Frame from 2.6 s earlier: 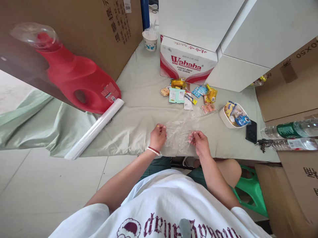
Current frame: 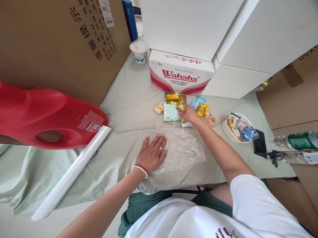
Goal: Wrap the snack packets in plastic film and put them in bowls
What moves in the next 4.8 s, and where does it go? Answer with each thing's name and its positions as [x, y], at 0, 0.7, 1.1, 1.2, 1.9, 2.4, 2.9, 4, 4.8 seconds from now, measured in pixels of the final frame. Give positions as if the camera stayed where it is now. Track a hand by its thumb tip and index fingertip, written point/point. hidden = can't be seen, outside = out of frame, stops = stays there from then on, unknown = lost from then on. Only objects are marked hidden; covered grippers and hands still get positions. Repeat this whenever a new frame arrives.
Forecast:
clear plastic film sheet: [180, 149] [180, 149] [180, 150] [179, 149] [181, 151] [181, 160] [180, 160] [181, 163] [176, 160]
narrow yellow snack packet: [181, 107] [184, 97] [185, 104] [177, 111] [196, 113] [183, 127] hidden [187, 139] [174, 152]
golden yellow snack packet: [173, 98] [180, 96] [186, 100] stops
right hand: [177, 114]/[177, 111] [184, 101]/[185, 95] [185, 109]/[187, 103] [177, 116]/[178, 111] [196, 119]/[197, 115] [186, 134]/[182, 126] unknown

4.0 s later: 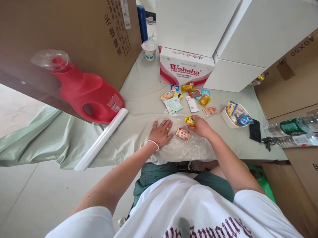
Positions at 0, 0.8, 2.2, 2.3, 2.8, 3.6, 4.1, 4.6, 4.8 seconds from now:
clear plastic film sheet: [184, 142] [180, 141] [184, 132] [185, 131] [183, 131] [179, 133] [183, 133] stops
narrow yellow snack packet: [189, 121] [178, 132] [183, 129] [183, 129] [183, 129] [178, 131] [182, 132] stops
left hand: [174, 133]/[174, 121] [172, 133]/[172, 123] [165, 136]/[169, 134] [174, 141]/[179, 139] [174, 125]/[168, 117] [171, 125]/[170, 125] [181, 130]/[181, 131] [178, 125]/[174, 124] [175, 124]/[172, 123]
right hand: [185, 127]/[187, 122] [182, 135]/[178, 129] [191, 118]/[191, 111] [188, 120]/[188, 111] [188, 121]/[187, 122] [184, 139]/[178, 139] [189, 139]/[182, 136] [188, 140]/[181, 132] [185, 139]/[178, 135]

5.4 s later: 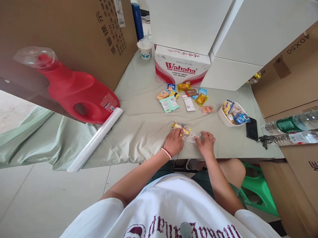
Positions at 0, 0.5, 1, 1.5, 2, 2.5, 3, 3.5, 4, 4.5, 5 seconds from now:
white plastic film roll: [96, 139] [96, 139] [96, 139] [96, 139] [96, 139] [96, 139] [96, 139] [105, 130] [134, 137] [187, 142] [190, 146]
clear plastic film sheet: [185, 133] [177, 127] [177, 125] [186, 139] [235, 112] hidden hidden hidden [242, 115] stops
narrow yellow snack packet: [180, 128] [176, 125] [175, 123] [183, 131] [232, 111] hidden hidden hidden hidden [236, 112] [236, 112]
red and white snack packet: [182, 132] [180, 129] [178, 126] [190, 140] [238, 112] hidden hidden hidden [243, 115] stops
left hand: [182, 139]/[184, 130] [179, 141]/[182, 137] [159, 142]/[162, 143] [189, 136]/[185, 131] [159, 138]/[157, 132] [154, 145]/[157, 142] [152, 146]/[155, 144] [90, 145]/[88, 148] [129, 151]/[137, 154] [187, 157]/[182, 155] [193, 163]/[187, 157]
right hand: [196, 138]/[199, 134] [182, 126]/[180, 127] [180, 128]/[177, 125] [190, 140]/[186, 138] [246, 107]/[247, 106] [232, 105]/[231, 100] [233, 106]/[235, 101] [225, 151]/[222, 142] [214, 148]/[208, 147] [190, 152]/[188, 136] [188, 149]/[187, 148]

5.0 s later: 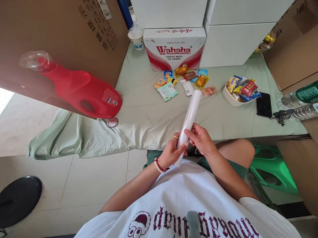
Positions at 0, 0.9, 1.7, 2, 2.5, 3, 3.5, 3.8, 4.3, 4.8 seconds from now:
white plastic film roll: [188, 128] [189, 127] [191, 125] [187, 131] [186, 130] [182, 132] [174, 135] [174, 128] [166, 124] [156, 125]
clear plastic film sheet: hidden hidden hidden [193, 134] [192, 128] [184, 121] [186, 126] [192, 123] [192, 121] [185, 122]
left hand: [190, 142]/[186, 138] [193, 144]/[186, 140] [187, 144]/[181, 137] [182, 137]/[182, 145] [183, 136]/[186, 142] [181, 120]/[184, 124] [175, 117]/[175, 123] [175, 120]/[171, 120] [170, 118]/[165, 116] [161, 117]/[156, 115]
right hand: [184, 129]/[185, 130] [191, 134]/[186, 133] [192, 129]/[192, 132] [192, 131]/[196, 133] [193, 123]/[192, 128] [184, 121]/[184, 127] [195, 113]/[195, 119] [208, 110]/[206, 116] [214, 110]/[212, 117] [207, 112]/[207, 118]

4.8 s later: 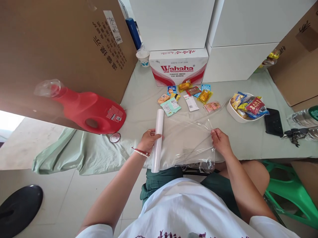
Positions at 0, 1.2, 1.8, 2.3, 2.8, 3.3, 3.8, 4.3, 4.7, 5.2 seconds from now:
white plastic film roll: [158, 140] [153, 138] [152, 137] [153, 131] [153, 137] stops
clear plastic film sheet: [188, 140] [184, 138] [184, 139] [187, 136] [194, 137] [190, 135] [189, 136] [191, 137] [187, 137] [187, 139]
golden yellow snack packet: [205, 97] [205, 97] [205, 97] [205, 97] [205, 97] [207, 100] [186, 136] [191, 136] stops
pale orange snack packet: [164, 99] [164, 99] [164, 99] [164, 99] [164, 99] [164, 99] [164, 99] [164, 99] [164, 99] [167, 91]
left hand: [163, 134]/[158, 131] [158, 132]/[154, 126] [157, 136]/[150, 127] [164, 138]/[161, 129] [182, 150]/[179, 137] [187, 154]/[180, 136] [186, 153]/[180, 135] [177, 152]/[173, 138] stops
right hand: [211, 130]/[211, 136] [208, 128]/[209, 131] [211, 129]/[211, 131] [214, 129]/[214, 132] [217, 109]/[219, 112] [204, 96]/[209, 92] [192, 141]/[186, 133] [198, 141]/[191, 133] [178, 99]/[174, 99] [169, 98]/[170, 90]

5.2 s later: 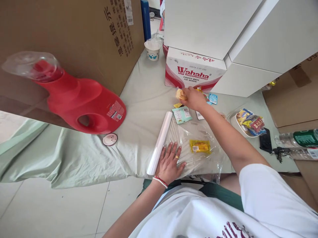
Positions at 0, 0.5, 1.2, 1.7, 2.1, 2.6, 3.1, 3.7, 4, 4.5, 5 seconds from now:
white plastic film roll: [160, 143] [160, 143] [162, 141] [154, 142] [137, 136] [140, 145] [142, 150] stops
golden yellow snack packet: [200, 147] [200, 147] [200, 147] [200, 147] [200, 147] [200, 147] [200, 147] [200, 147] [200, 147] [200, 147] [197, 152]
pale orange snack packet: [181, 95] [197, 145] [197, 139] [197, 139] [197, 139] [197, 139] [197, 139] [197, 139] [197, 139] [193, 138] [199, 148]
left hand: [185, 162]/[182, 146] [183, 160]/[180, 145] [169, 135]/[161, 131] [159, 132]/[153, 132] [144, 126]/[138, 125] [146, 137]/[134, 132] [187, 138]/[188, 135] [183, 134]/[183, 127] [185, 143]/[182, 127] [180, 153]/[182, 128] [181, 154]/[182, 128]
right hand: [182, 103]/[184, 95] [199, 152]/[197, 140] [181, 148]/[176, 135] [174, 142]/[175, 132] [176, 144]/[177, 134] [176, 146]/[174, 140] [173, 148]/[172, 138] [175, 162]/[172, 157] [172, 196]/[166, 186] [196, 142]/[194, 132] [204, 154]/[200, 146]

